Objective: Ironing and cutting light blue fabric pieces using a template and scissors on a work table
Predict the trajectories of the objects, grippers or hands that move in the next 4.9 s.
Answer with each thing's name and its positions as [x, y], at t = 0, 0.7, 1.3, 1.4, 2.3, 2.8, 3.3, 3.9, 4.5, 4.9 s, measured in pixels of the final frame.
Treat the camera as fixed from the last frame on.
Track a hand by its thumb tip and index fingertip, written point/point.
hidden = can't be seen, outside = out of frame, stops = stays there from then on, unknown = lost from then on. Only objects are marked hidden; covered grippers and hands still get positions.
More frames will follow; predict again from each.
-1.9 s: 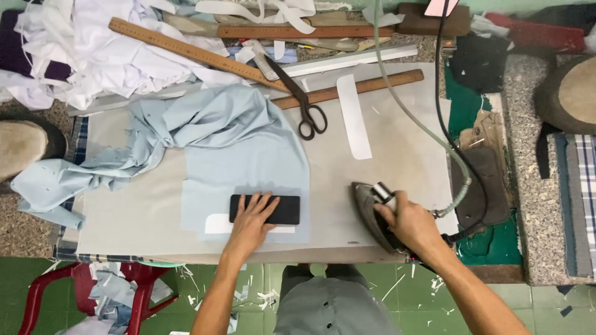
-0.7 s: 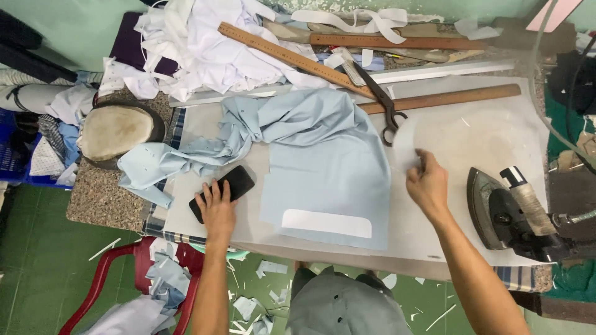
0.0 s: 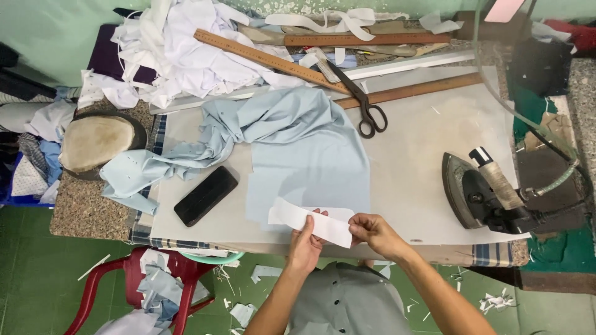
steam iron: [482, 195] [482, 195] [476, 190] [475, 189] [480, 189] [495, 164] [496, 184] [569, 183] [537, 171] [537, 171]
large black scissors: [360, 99] [360, 99] [360, 99] [360, 99] [360, 99] [360, 99] [360, 99] [360, 99] [362, 98] [370, 109]
white template strip: [311, 222] [315, 215] [312, 215] [312, 215] [314, 217] [410, 164] [418, 93] [414, 110] stops
left hand: [309, 217]/[318, 210] [270, 211]/[273, 213] [256, 240]/[250, 240] [279, 250]/[265, 251] [321, 231]/[317, 215] [398, 170]/[402, 159] [420, 101]/[424, 81] [428, 192]/[419, 168] [407, 246]/[392, 228] [373, 244]/[350, 232]
right hand: [349, 228]/[345, 230] [360, 217]/[361, 217] [473, 192]/[483, 184] [491, 176]/[507, 168] [488, 170]/[508, 171] [500, 152]/[520, 139] [510, 172]/[519, 158] [562, 152]/[590, 135] [370, 121]/[368, 103] [384, 131]/[383, 114]

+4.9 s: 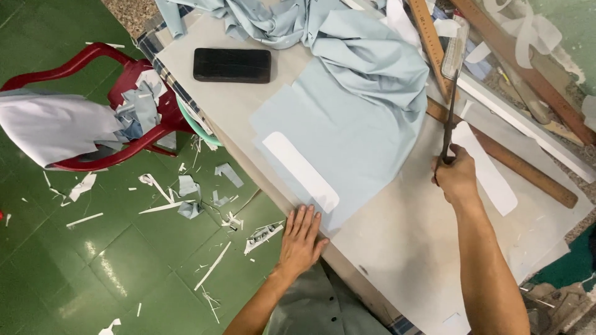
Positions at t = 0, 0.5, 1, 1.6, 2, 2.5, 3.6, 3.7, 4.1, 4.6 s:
large black scissors: [449, 130] [406, 253] [376, 271] [361, 265] [353, 255] [335, 232] [289, 180] [286, 177] [346, 192] [301, 270]
thin light blue fabric offcut: hidden hidden hidden hidden hidden [318, 221] [309, 205] [306, 202] [199, 157] hidden
left hand: [328, 239]/[319, 213] [310, 239]/[309, 236] [324, 236]/[330, 237] [324, 228]/[328, 233] [325, 228]/[328, 232] [326, 230]/[330, 235] [327, 231]/[332, 236] [325, 230]/[330, 236] [156, 176]/[125, 165] [292, 218]/[311, 195]
right hand: [439, 161]/[453, 146] [416, 292]/[413, 261] [391, 291]/[383, 287] [374, 290]/[367, 286] [363, 275]/[360, 269] [342, 252]/[342, 258] [293, 194]/[300, 205] [287, 194]/[300, 205] [348, 222]/[339, 217] [278, 285]/[277, 275]

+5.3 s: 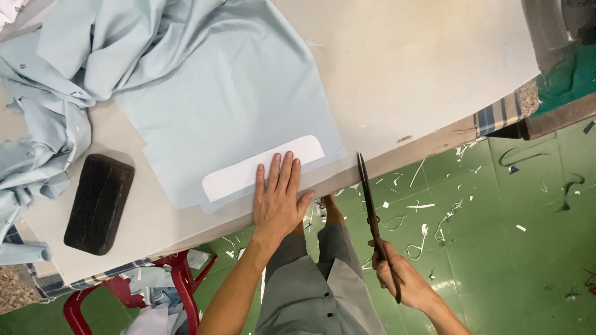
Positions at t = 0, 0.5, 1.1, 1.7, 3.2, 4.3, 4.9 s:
large black scissors: [375, 226] [402, 194] [407, 44] stops
left hand: [314, 191]/[298, 159] [315, 189]/[299, 158] [301, 181]/[294, 168] [304, 165]/[301, 154] [294, 168]/[297, 168] [297, 161]/[298, 161] [350, 172]/[318, 139]
right hand: [377, 260]/[366, 245] [396, 239]/[404, 214] [420, 95]/[418, 67] [332, 160]/[339, 156] [317, 165]/[332, 147] [311, 159]/[328, 141] [397, 102]/[410, 78]

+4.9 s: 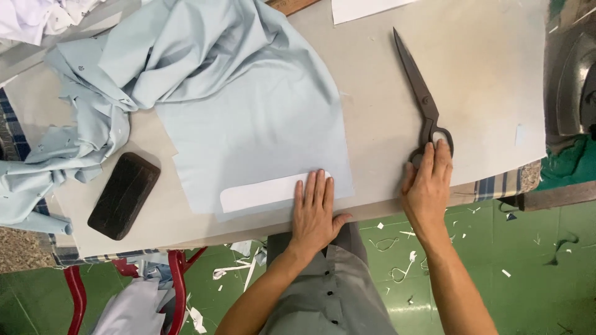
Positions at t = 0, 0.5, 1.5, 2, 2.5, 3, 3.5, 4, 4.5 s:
large black scissors: [428, 110] [428, 113] [352, 265] [342, 259] stops
left hand: [355, 215]/[332, 179] [354, 212]/[336, 181] [315, 204]/[309, 184] stops
right hand: [410, 162]/[426, 145] [428, 173]/[430, 144] [355, 301]/[349, 286] [340, 292]/[337, 281] [337, 292]/[337, 282] [338, 290]/[339, 280] [338, 289]/[338, 288] stops

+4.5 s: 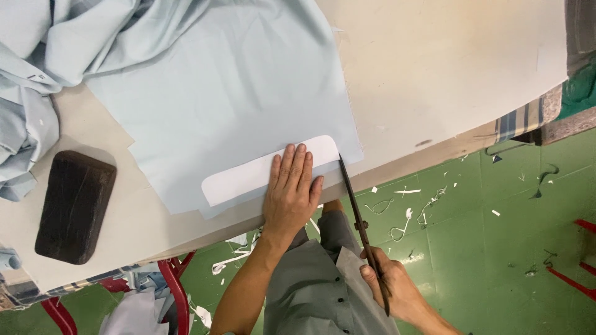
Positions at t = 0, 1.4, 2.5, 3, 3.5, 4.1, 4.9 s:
steam iron: outside outside outside outside outside [595, 57] [460, 110]
large black scissors: [362, 233] [364, 230] outside outside stops
left hand: [322, 176]/[310, 153] [322, 176]/[311, 153] [362, 170]/[333, 146] [434, 206]/[431, 178] [424, 188]/[400, 159] [341, 181]/[334, 162] [334, 176]/[334, 156]
right hand: [362, 267]/[358, 263] [365, 267]/[362, 265] [368, 37]/outside outside outside outside [463, 95]/[487, 68]

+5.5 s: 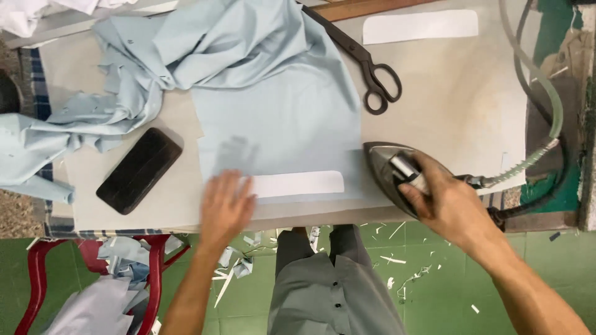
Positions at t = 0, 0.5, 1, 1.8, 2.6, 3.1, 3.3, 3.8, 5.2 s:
steam iron: [410, 181] [333, 185] [331, 186] [331, 186] [341, 187] [325, 185] [291, 188] [306, 185] [572, 126]
black rectangular block: [139, 171] [142, 165] [159, 178] [136, 179] [137, 183] [142, 175] [142, 176] [172, 181] [367, 173]
left hand: [254, 195]/[251, 178] [164, 172]/[125, 156] [179, 188]/[139, 184] [155, 186]/[117, 186] [158, 188]/[120, 187] [160, 189]/[118, 177] [158, 189]/[119, 175] [182, 201]/[156, 178] [379, 190]/[384, 164]
right hand: [406, 190]/[411, 153] [315, 209]/[318, 182] [311, 207]/[320, 185] [310, 208]/[323, 189] [320, 210]/[333, 191] [301, 203]/[315, 186] [265, 208]/[280, 191] [278, 194]/[298, 183] [575, 148]/outside

